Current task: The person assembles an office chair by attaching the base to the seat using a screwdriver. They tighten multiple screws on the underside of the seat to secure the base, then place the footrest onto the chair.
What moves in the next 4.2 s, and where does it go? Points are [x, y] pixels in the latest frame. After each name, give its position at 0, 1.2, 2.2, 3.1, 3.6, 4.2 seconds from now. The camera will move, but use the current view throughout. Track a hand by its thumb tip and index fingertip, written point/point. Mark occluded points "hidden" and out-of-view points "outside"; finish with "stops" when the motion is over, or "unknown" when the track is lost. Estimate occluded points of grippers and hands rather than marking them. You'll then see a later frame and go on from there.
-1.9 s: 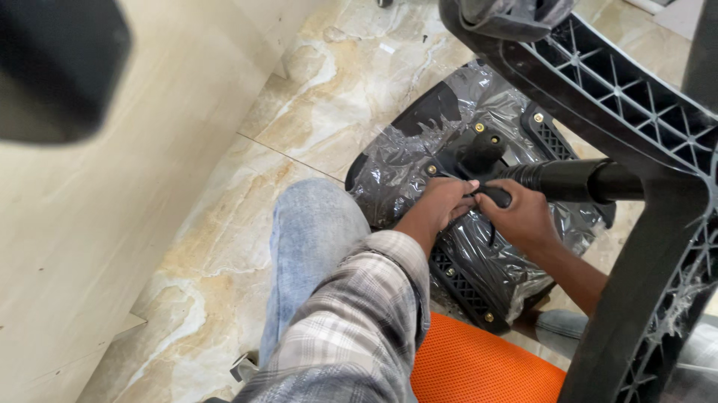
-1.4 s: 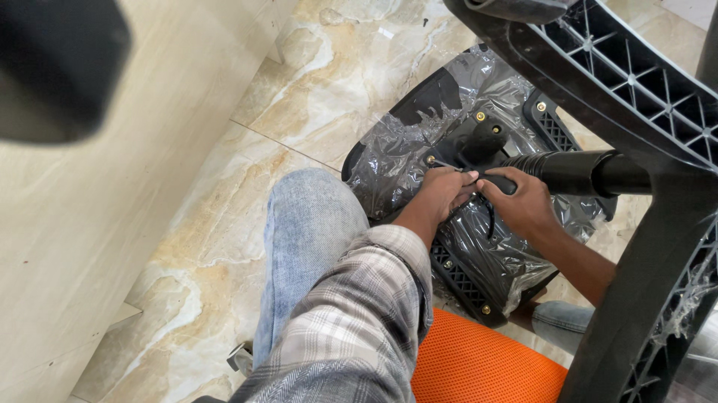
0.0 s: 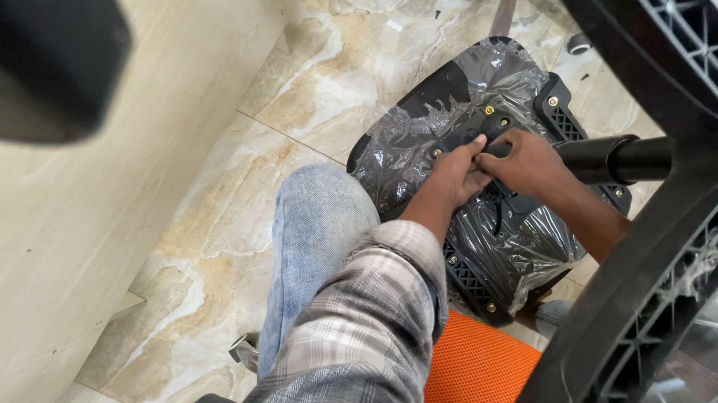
black-handled flathead screwdriver: [489, 153] [491, 128] [487, 171] [486, 165] [478, 148] [492, 133]
left hand: [479, 143]/[482, 152] [479, 151]/[478, 136] [479, 144]/[478, 125] [443, 128]/[440, 118] [461, 151]/[477, 142] [485, 157]/[489, 141]
right hand: [478, 160]/[496, 151] [482, 134]/[508, 123] [496, 175]/[506, 159] [496, 177]/[502, 161] [482, 168]/[483, 137] [490, 133]/[506, 121]

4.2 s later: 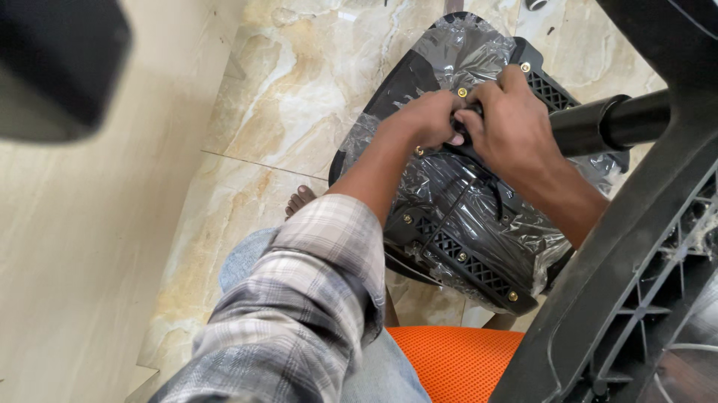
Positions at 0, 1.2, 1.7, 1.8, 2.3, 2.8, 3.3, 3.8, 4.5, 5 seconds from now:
black-handled flathead screwdriver: [466, 115] [473, 117] [475, 126] [476, 122] [474, 123] [476, 122] [477, 122] [481, 129] stops
left hand: [464, 141]/[467, 122] [471, 147]/[477, 124] [470, 156]/[474, 135] [470, 155]/[473, 132] [469, 155]/[475, 133] [469, 149]/[474, 130] [472, 153]/[477, 126] [473, 156]/[477, 129] [470, 162]/[474, 134] [474, 161]/[478, 137]
right hand: [461, 117]/[476, 101] [469, 130]/[477, 107] [472, 139]/[477, 113] [471, 139]/[480, 113] [470, 133]/[472, 112] [470, 138]/[476, 111] [473, 133]/[479, 110] [474, 142]/[478, 120] stops

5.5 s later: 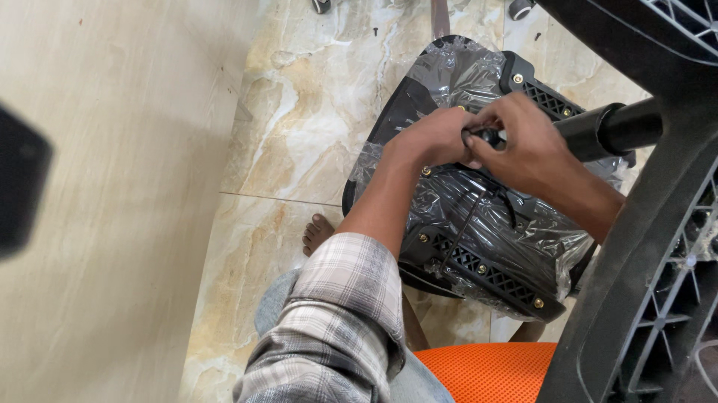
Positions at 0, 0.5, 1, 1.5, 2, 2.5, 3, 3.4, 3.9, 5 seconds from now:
left hand: [475, 165]/[477, 139] [476, 163]/[470, 136] [469, 163]/[470, 139] [466, 166]/[461, 138] [474, 165]/[472, 145] [474, 166]/[472, 146] [470, 167]/[468, 149] [472, 167]/[473, 152] [474, 161]/[469, 134] [474, 154]/[470, 123]
right hand: [470, 148]/[481, 125] [474, 142]/[487, 125] [468, 149]/[475, 128] [469, 149]/[482, 126] [470, 150]/[474, 127] [466, 145]/[472, 131] [466, 154]/[466, 125] [466, 151]/[469, 128] [474, 140]/[483, 122] [474, 140]/[480, 118]

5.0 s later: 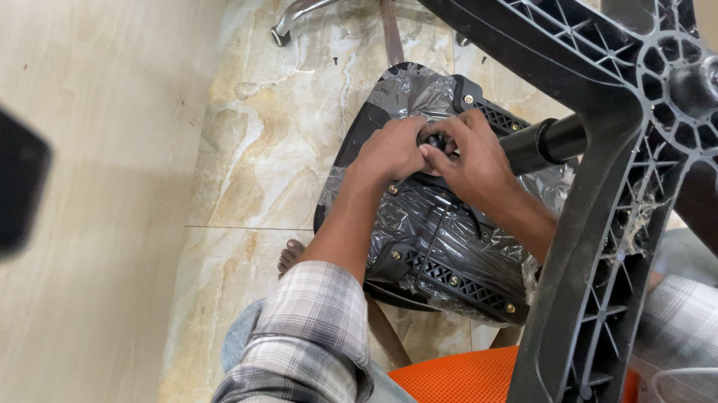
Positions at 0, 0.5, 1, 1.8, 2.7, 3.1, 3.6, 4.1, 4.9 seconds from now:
left hand: [431, 169]/[425, 140] [434, 174]/[433, 148] [432, 170]/[432, 144] [435, 176]/[431, 152] [435, 170]/[436, 156] [440, 170]/[440, 158] [441, 164]/[434, 151] [442, 162]/[439, 150] [446, 163]/[447, 155]
right hand: [427, 156]/[431, 136] [426, 155]/[428, 135] [427, 156]/[427, 134] [430, 160]/[437, 138] [434, 158]/[435, 140] [434, 157]/[440, 131] [435, 152]/[446, 134] [432, 151]/[440, 128] [435, 155]/[441, 139]

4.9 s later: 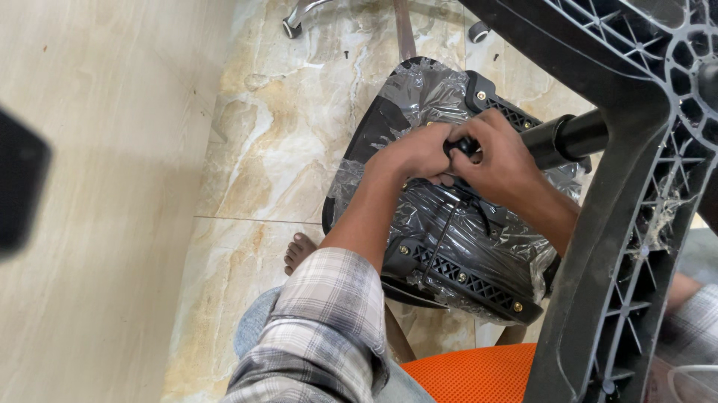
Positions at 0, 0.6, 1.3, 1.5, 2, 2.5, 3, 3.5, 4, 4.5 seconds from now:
black-handled flathead screwdriver: [460, 146] [456, 142] [462, 164] [467, 168] [471, 206] [471, 204] [479, 209] [534, 245] [678, 325] outside
small brass screw: hidden hidden hidden hidden hidden hidden hidden [396, 156] [414, 186] [524, 279]
left hand: [462, 162]/[463, 154] [454, 175]/[448, 148] [399, 157]/[400, 144] [409, 170]/[406, 173] [396, 188]/[396, 181] [393, 186]/[390, 184] [403, 163]/[405, 160] [395, 161]/[397, 152] [407, 198]/[412, 181] outside
right hand: [451, 153]/[458, 137] [452, 156]/[455, 134] [479, 153]/[489, 147] [481, 163]/[492, 157] [502, 198]/[507, 201] [509, 199]/[512, 203] [504, 215]/[487, 227] [535, 228]/[530, 244] [645, 332]/[653, 350] outside

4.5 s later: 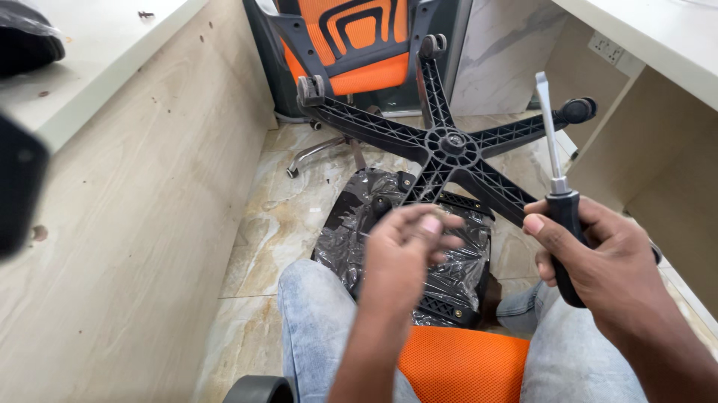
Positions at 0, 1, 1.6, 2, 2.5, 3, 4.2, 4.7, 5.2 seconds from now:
black-handled flathead screwdriver: [561, 194] [598, 302] [684, 376] outside outside outside outside [707, 239] [480, 287]
small brass screw: [412, 238] [579, 319] [713, 400] outside outside hidden hidden hidden hidden
black five-legged chair base with casters: [451, 147] [451, 147] [451, 147] [451, 147] [451, 147] [451, 147] [451, 147] [451, 147] [434, 164]
left hand: [429, 222]/[440, 213] [571, 313]/[597, 317] [676, 386]/[694, 391] outside outside outside outside [621, 248]/[617, 235] [418, 252]/[412, 239]
right hand: [531, 226]/[528, 221] [585, 331]/[593, 335] outside outside outside outside outside [682, 271]/[686, 278] [483, 314]/[484, 310]

